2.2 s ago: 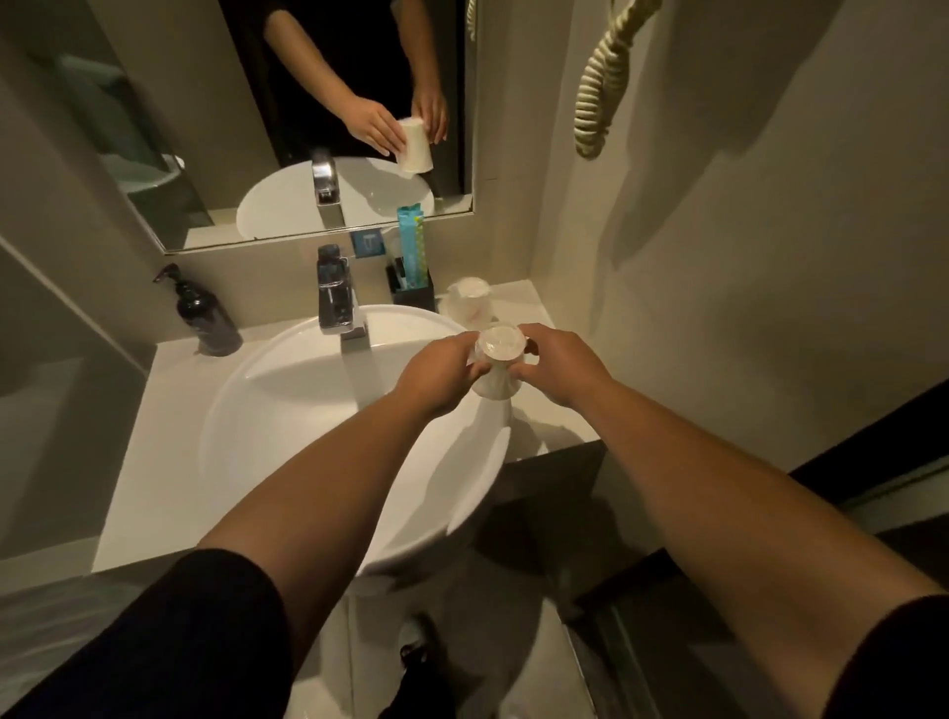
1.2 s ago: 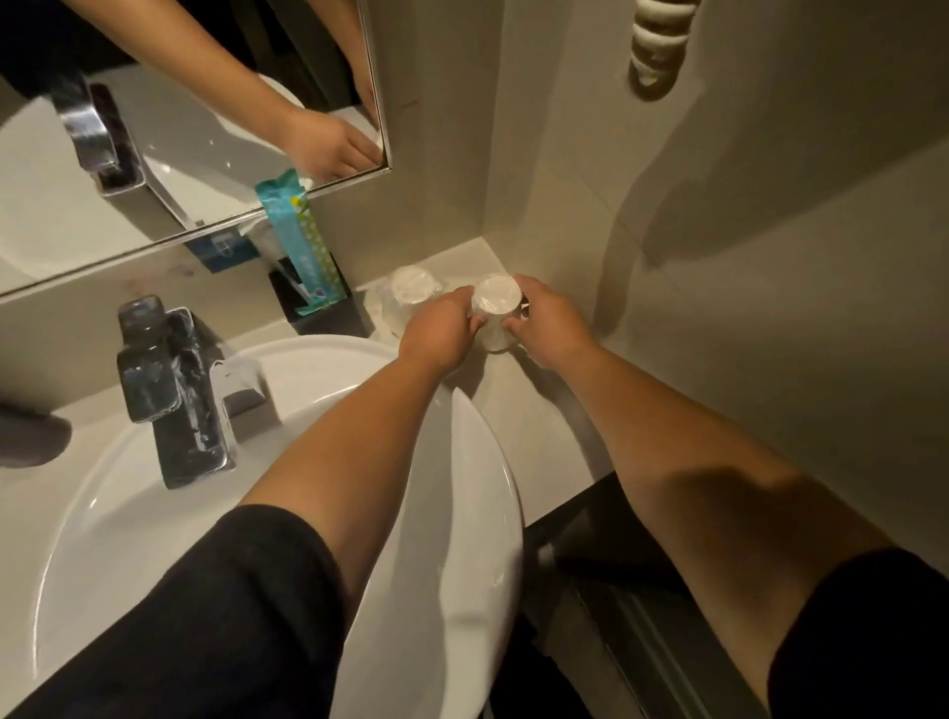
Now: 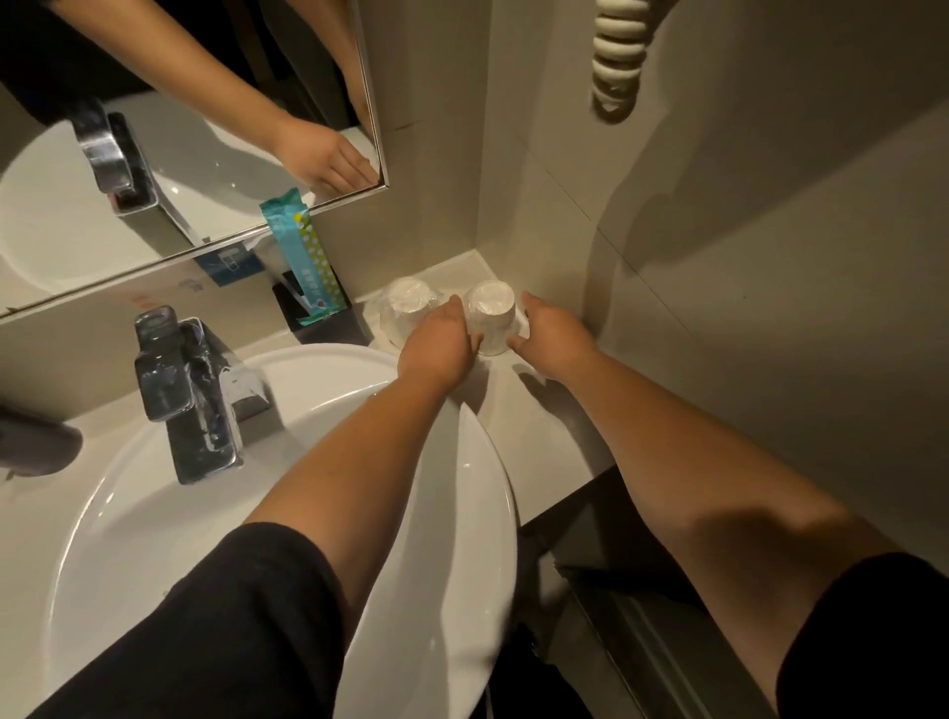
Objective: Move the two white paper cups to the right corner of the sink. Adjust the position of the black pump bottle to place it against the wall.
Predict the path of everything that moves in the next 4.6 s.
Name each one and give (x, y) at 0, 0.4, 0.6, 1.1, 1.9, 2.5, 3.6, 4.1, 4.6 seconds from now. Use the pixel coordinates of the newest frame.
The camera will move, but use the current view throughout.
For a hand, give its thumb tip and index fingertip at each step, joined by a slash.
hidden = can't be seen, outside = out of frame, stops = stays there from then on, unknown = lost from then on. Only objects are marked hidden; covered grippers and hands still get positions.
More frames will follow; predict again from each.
black pump bottle: (30, 445) (30, 445) (30, 445) (30, 445) (30, 445) (30, 445) (30, 445) (1, 427) (10, 424)
left hand: (477, 330)/(461, 314) (465, 366)/(446, 344) (464, 398)/(442, 368) (420, 558)/(383, 538) outside outside outside outside outside
right hand: (512, 336)/(521, 314) (518, 358)/(525, 316) (511, 400)/(523, 360) (494, 536)/(489, 468) outside/(267, 641) (123, 718)/(116, 629) outside outside outside

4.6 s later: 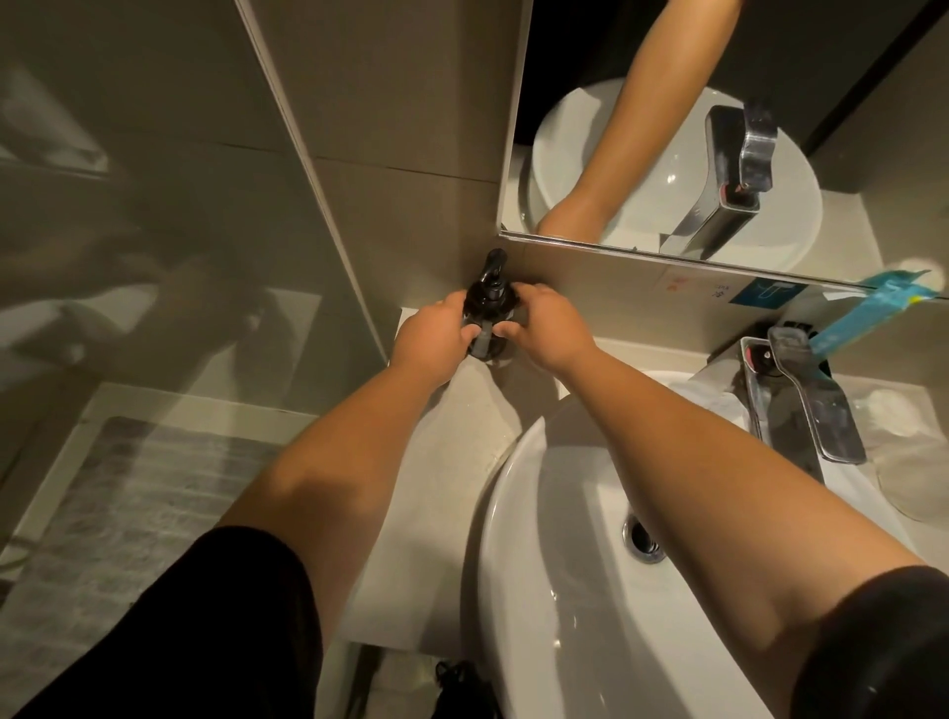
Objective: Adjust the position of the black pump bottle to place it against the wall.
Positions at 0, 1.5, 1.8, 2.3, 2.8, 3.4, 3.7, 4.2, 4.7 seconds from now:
black pump bottle: (489, 308) (499, 312) (506, 312) (555, 317) (605, 326) stops
left hand: (473, 322)/(464, 292) (482, 312)/(479, 282) (489, 314)/(483, 284) (538, 320)/(534, 297) (590, 326)/(577, 308) (594, 327)/(579, 304) (593, 327)/(577, 307) (573, 335)/(550, 305) (556, 387)/(534, 340)
right hand: (496, 326)/(510, 287) (507, 324)/(515, 284) (515, 325)/(515, 291) (567, 333)/(563, 309) (622, 335)/(615, 325) (629, 334)/(620, 326) (629, 335)/(617, 330) (632, 343)/(636, 321) (623, 385)/(639, 340)

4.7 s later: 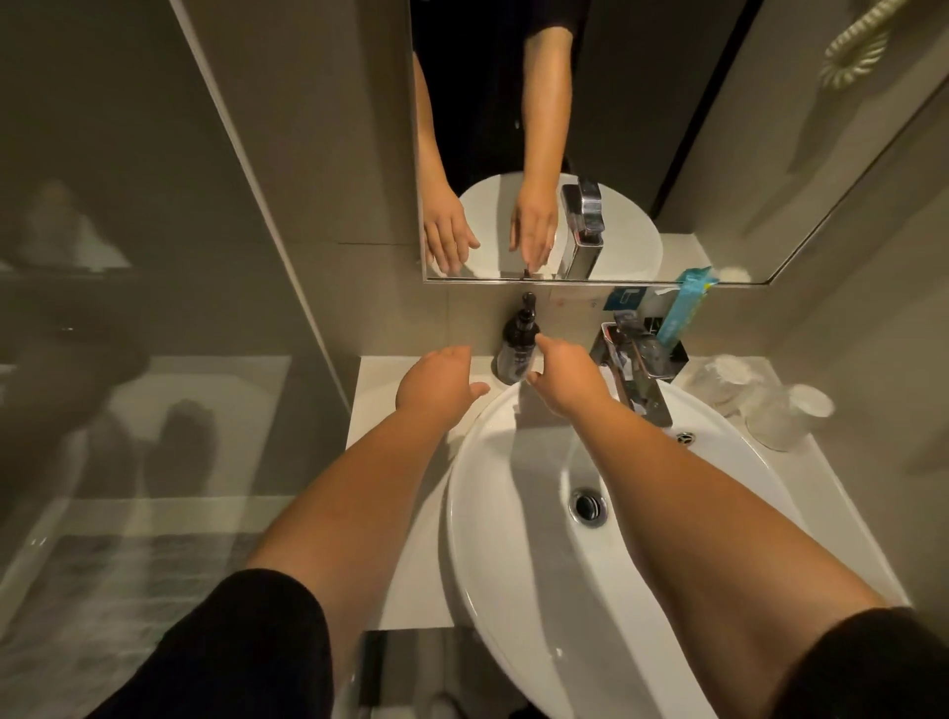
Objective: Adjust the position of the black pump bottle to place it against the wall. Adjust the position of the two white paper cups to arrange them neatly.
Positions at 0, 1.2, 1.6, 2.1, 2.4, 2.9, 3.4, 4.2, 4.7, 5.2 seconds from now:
white paper cup in plastic wrap: (721, 383) (721, 383) (721, 383) (721, 383) (721, 383) (706, 370) (699, 360) (705, 360) stops
left hand: (484, 380)/(464, 352) (651, 560)/(616, 527) (741, 502)/(711, 450) (731, 437)/(712, 390) (708, 436)/(685, 387) (703, 437)/(671, 396) (701, 436)/(669, 394) (704, 437)/(678, 391) stops
right hand: (531, 371)/(538, 339) (687, 560)/(680, 516) (753, 512)/(762, 465) (770, 453)/(779, 418) (752, 387)/(753, 346) (718, 375)/(704, 344) (706, 364)/(696, 331) (723, 363)/(705, 340) (762, 365)/(743, 327) (799, 419)/(776, 383)

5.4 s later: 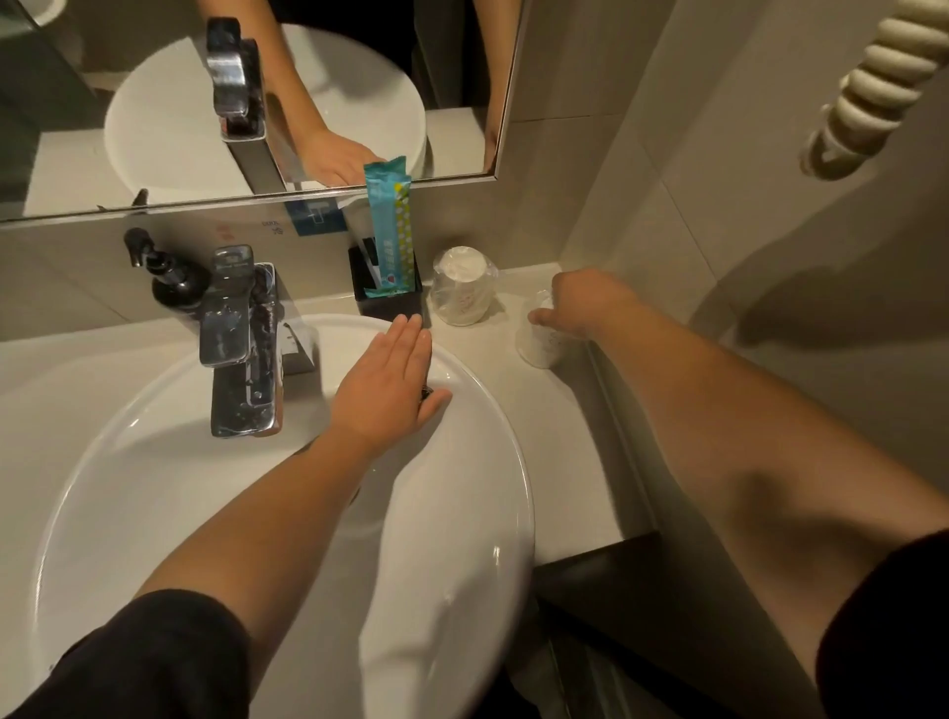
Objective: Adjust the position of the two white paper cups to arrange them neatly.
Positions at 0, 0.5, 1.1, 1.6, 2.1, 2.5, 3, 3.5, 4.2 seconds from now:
white paper cup in plastic wrap: (544, 329) (542, 313) (528, 273) (528, 272) (537, 257) stops
white paper cup in plastic wrap: (463, 285) (463, 285) (463, 285) (463, 285) (458, 285) (461, 284) (459, 284) (461, 260) (461, 260)
left hand: (448, 385)/(423, 324) (447, 385)/(418, 329) (444, 387)/(413, 339) stops
right hand: (531, 313)/(562, 298) (550, 315)/(538, 274) (539, 269)/(531, 248) (542, 274)/(538, 252) (466, 294)/(448, 247) (478, 279)/(469, 265) (463, 281)/(447, 242) (413, 290)/(413, 286) (413, 293)/(416, 292)

